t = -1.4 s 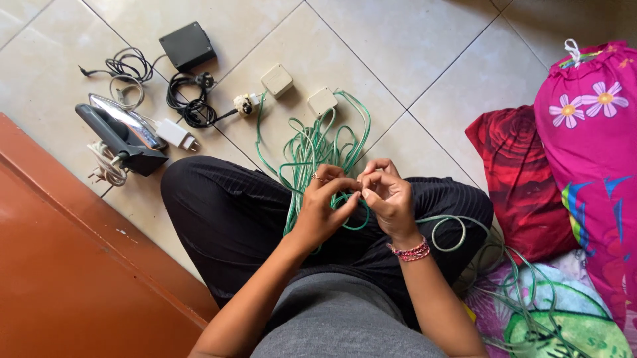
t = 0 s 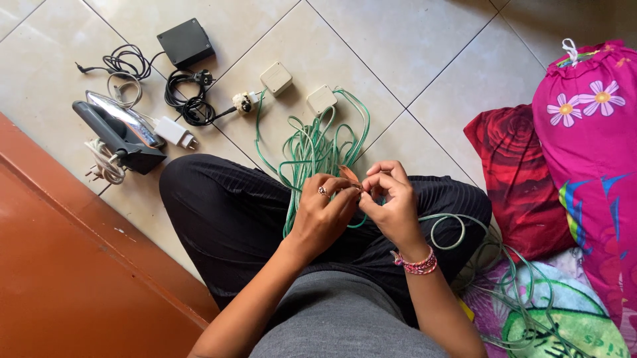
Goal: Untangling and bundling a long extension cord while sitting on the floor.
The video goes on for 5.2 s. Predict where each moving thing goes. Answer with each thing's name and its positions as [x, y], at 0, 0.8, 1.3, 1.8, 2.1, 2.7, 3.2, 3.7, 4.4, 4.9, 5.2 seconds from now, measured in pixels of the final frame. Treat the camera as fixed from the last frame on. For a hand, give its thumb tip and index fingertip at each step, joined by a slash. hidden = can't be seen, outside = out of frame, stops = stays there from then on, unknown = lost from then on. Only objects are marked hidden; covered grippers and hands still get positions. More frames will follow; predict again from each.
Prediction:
right hand: [361, 195]/[364, 190] [360, 196]/[358, 194] [355, 191]/[357, 190] [360, 192]/[359, 192] [355, 189]/[357, 189] [355, 194]/[354, 192] [352, 191]/[353, 189] [349, 191]/[351, 188] [356, 186]/[358, 185] stops

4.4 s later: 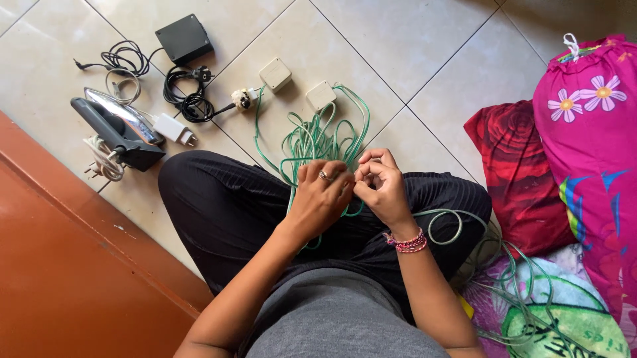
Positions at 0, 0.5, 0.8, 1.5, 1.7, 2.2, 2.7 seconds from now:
left hand: [350, 186]/[352, 176] [352, 190]/[351, 181] [351, 188]/[350, 182] [343, 190]/[339, 186] [345, 193]/[345, 184] [286, 186]/[291, 193] [354, 198]/[352, 190]
right hand: [356, 183]/[357, 182] [360, 186]/[361, 185] [358, 187]/[359, 186] [353, 191]/[355, 192] [352, 192]/[354, 192] [367, 187]/[371, 189] [373, 179]/[371, 178]

